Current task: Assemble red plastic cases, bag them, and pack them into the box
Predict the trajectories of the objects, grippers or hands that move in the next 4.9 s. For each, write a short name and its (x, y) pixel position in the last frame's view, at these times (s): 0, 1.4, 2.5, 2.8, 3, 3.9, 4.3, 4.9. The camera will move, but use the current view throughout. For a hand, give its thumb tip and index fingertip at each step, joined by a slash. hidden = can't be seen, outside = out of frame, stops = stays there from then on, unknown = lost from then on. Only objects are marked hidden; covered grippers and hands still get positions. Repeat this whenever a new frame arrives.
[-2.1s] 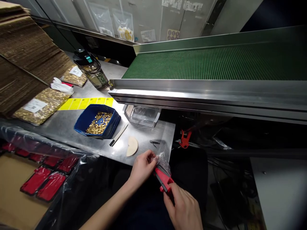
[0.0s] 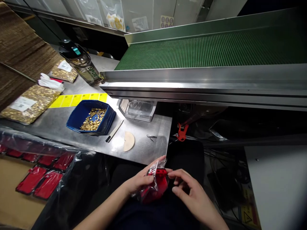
red plastic case with black rim: (155, 185) (155, 193) (153, 195) (154, 194) (154, 194) (152, 195) stops
clear plastic bag: (154, 181) (153, 188) (156, 188) (158, 186) (156, 187) (153, 192) stops
left hand: (153, 180)/(164, 158) (147, 175)/(169, 169) (145, 165)/(172, 170) (144, 182)/(168, 172) (146, 180)/(169, 178) (151, 171)/(165, 184) (156, 177)/(166, 177) (164, 181)/(165, 180)
right hand: (172, 188)/(167, 178) (156, 179)/(157, 178) (176, 186)/(175, 166) (178, 174)/(180, 162) (173, 172)/(171, 168) (171, 179)/(166, 184) (170, 183)/(164, 187) (165, 175)/(162, 180)

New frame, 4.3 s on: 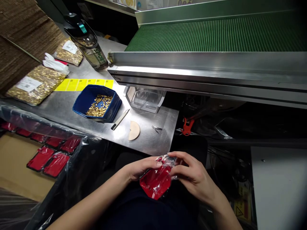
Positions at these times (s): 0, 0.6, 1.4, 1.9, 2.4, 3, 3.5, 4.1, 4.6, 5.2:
red plastic case with black rim: (156, 180) (156, 181) (160, 175) (161, 178) (160, 184) (164, 181) (160, 173) (159, 166) (157, 178) (150, 174)
clear plastic bag: (158, 176) (157, 178) (161, 173) (162, 178) (161, 185) (165, 182) (163, 173) (160, 166) (158, 176) (150, 175)
left hand: (162, 166)/(170, 167) (170, 171)/(170, 170) (170, 201)/(172, 159) (171, 207)/(169, 165) (169, 217)/(169, 172) (167, 199)/(176, 178) (165, 176)/(168, 177) (166, 172)/(168, 162) (155, 165)/(161, 160) (147, 196)/(151, 151)
right hand: (175, 173)/(169, 176) (170, 166)/(167, 170) (168, 169)/(168, 175) (165, 180)/(168, 182) (167, 188)/(170, 190) (168, 182)/(173, 200) (173, 169)/(169, 186) (167, 174)/(163, 174) (157, 192)/(164, 204) (162, 176)/(161, 186)

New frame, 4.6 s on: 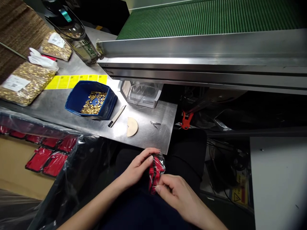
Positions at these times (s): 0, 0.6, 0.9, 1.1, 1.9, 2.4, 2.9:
red plastic case with black rim: (156, 173) (148, 170) (159, 172) (157, 168) (154, 151) (156, 160) (154, 157)
clear plastic bag: (157, 171) (148, 170) (160, 170) (157, 166) (154, 151) (156, 160) (155, 157)
left hand: (154, 160)/(160, 155) (145, 192)/(149, 146) (139, 158)/(151, 148) (156, 152)/(163, 158) (154, 149)/(151, 138) (157, 146)/(161, 145) (153, 142)/(159, 148)
right hand: (157, 186)/(164, 197) (162, 171)/(161, 181) (169, 154)/(165, 161) (166, 162)/(163, 169) (166, 164)/(164, 168) (159, 172)/(160, 171) (156, 174)/(155, 171)

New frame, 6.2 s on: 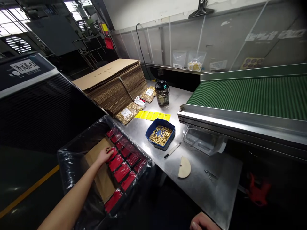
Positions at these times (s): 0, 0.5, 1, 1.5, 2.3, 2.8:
small brass inserts: hidden hidden (158, 132) (201, 172) outside outside
left hand: (113, 146)/(111, 147) (163, 134)/(161, 132) (162, 133)/(160, 132) (209, 172)/(198, 171) (271, 226)/outside outside

